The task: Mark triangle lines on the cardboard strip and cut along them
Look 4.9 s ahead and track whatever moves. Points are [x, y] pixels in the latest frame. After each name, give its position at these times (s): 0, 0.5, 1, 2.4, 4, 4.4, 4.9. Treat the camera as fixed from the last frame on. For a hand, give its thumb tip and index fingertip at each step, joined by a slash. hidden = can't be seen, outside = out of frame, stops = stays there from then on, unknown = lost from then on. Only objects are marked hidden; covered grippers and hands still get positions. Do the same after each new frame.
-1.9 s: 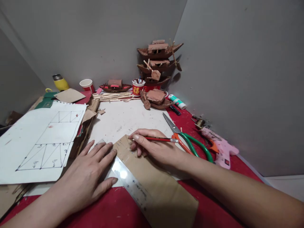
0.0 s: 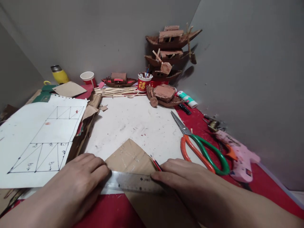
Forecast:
clear plastic ruler: [120, 182] [116, 172] [112, 168] [113, 157] [114, 155] [109, 158] [107, 158]
red pencil: [159, 168] [165, 178] [151, 178] [153, 156] [199, 162] [142, 139] [135, 139]
left hand: [101, 178]/[107, 187] [90, 172]/[104, 171] [97, 170]/[105, 173] [118, 186]/[131, 172] [123, 195]/[132, 170] [125, 212]/[133, 169] [131, 213]/[133, 170]
right hand: [168, 189]/[149, 183] [168, 195]/[144, 167] [153, 219]/[135, 173] [162, 178]/[143, 157] [169, 158]/[155, 146] [123, 141]/[124, 148] [120, 142]/[120, 150]

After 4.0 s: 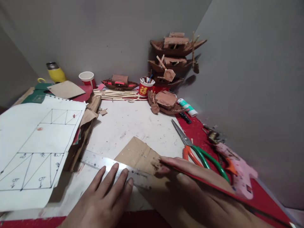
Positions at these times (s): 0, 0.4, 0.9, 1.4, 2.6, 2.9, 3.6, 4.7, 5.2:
clear plastic ruler: [112, 166] [108, 170] [106, 170] [108, 167] [109, 167] [109, 168] [107, 176] outside outside
red pencil: [209, 184] [147, 151] [138, 149] [136, 149] [154, 154] [157, 156] [190, 168] [208, 211] [145, 126]
left hand: [121, 211]/[132, 183] outside/[133, 183] outside/[133, 184] outside/[132, 182] outside/[133, 181] outside/[133, 182] outside/[130, 189] [80, 188]/[96, 171] outside
right hand: [174, 175]/[159, 161] [125, 155]/[126, 161] [121, 154]/[120, 162] [119, 155]/[118, 163] [134, 164]/[138, 173] [137, 164]/[141, 174] [160, 166]/[151, 164] [182, 199]/[169, 193] [149, 130]/[151, 122]

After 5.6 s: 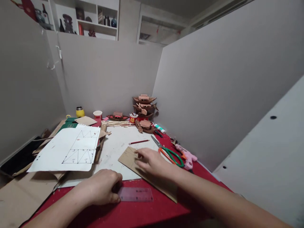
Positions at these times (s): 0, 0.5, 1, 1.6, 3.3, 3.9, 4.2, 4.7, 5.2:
clear plastic ruler: [124, 194] [121, 186] [83, 188] stops
brown cardboard strip with triangle marks: [146, 174] [146, 174] [146, 174] [148, 165] [123, 143] [116, 108] [108, 100] [103, 110] [111, 115]
scissors with orange and green handles: [161, 148] [163, 148] [163, 146] [187, 149] [168, 140] [157, 134] [146, 154] [144, 161] [144, 163]
left hand: [117, 201]/[119, 192] [106, 185]/[106, 183] unknown
right hand: [137, 160]/[135, 152] [165, 153]/[165, 148] [167, 153]/[166, 149] [187, 169]/[182, 169] [159, 155]/[160, 153] [157, 141]/[153, 146] [152, 170]/[144, 164] [151, 175]/[137, 170] [149, 177]/[139, 173]

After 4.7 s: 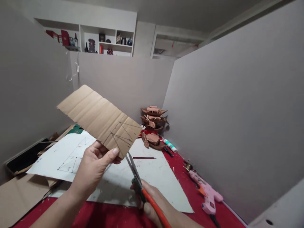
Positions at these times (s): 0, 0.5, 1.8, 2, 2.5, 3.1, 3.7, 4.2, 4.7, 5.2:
brown cardboard strip with triangle marks: [100, 120] [109, 125] [115, 128] [115, 128] [115, 129] [116, 129] [116, 131] [117, 132] [118, 131] [120, 134]
left hand: [120, 147]/[116, 147] [128, 153]/[124, 155] [128, 156]/[125, 155] [128, 157]/[125, 156] [129, 158]/[125, 156] [129, 158]/[125, 157] [128, 154]/[127, 162] [127, 153]/[125, 162] [128, 154]/[127, 171] [127, 153]/[127, 166]
right hand: [143, 207]/[131, 194] [141, 208]/[133, 198] [142, 203]/[127, 192] [145, 204]/[130, 194] [143, 200]/[136, 203] [142, 198]/[140, 211] [144, 199]/[138, 208] [142, 199]/[142, 212] [145, 197]/[143, 210] [143, 197]/[144, 213]

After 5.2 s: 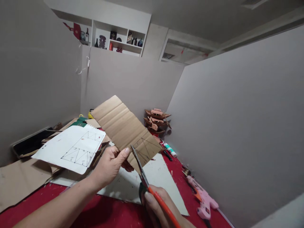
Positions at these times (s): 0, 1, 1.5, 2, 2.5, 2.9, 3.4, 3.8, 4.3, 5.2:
brown cardboard strip with triangle marks: [126, 130] [126, 133] [122, 134] [128, 138] [109, 121] [109, 119] [118, 124] [121, 128] [124, 125] [126, 130]
left hand: [134, 148]/[132, 162] [136, 150]/[133, 170] [134, 150]/[135, 166] [134, 152]/[135, 169] [121, 136]/[123, 142] [112, 131]/[111, 140] [119, 140]/[121, 144] [125, 146]/[124, 142] [128, 149]/[124, 140] [130, 152]/[126, 145]
right hand: [145, 192]/[143, 208] [148, 193]/[142, 207] [147, 193]/[136, 207] unknown

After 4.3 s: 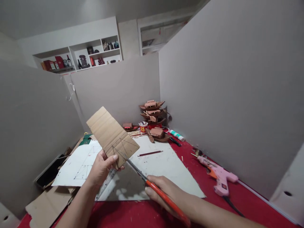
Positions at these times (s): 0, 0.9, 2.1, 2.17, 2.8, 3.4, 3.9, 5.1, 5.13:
brown cardboard strip with triangle marks: [112, 136] [116, 139] [117, 139] [117, 140] [116, 138] [116, 138] [117, 138] stops
scissors with orange and green handles: [144, 179] [150, 178] stops
left hand: [120, 155]/[118, 148] [123, 158]/[121, 152] [124, 159]/[122, 153] [124, 159]/[121, 153] [125, 160]/[122, 156] [126, 161]/[122, 158] [126, 160]/[122, 159] [127, 161]/[127, 161] [127, 161]/[127, 161]
right hand: [143, 190]/[153, 195] [151, 193]/[156, 196] [155, 190]/[157, 199] [156, 190]/[156, 199] [152, 197]/[161, 196] [153, 194]/[158, 198] [152, 192]/[157, 198] [159, 192]/[158, 202] [160, 192]/[158, 203]

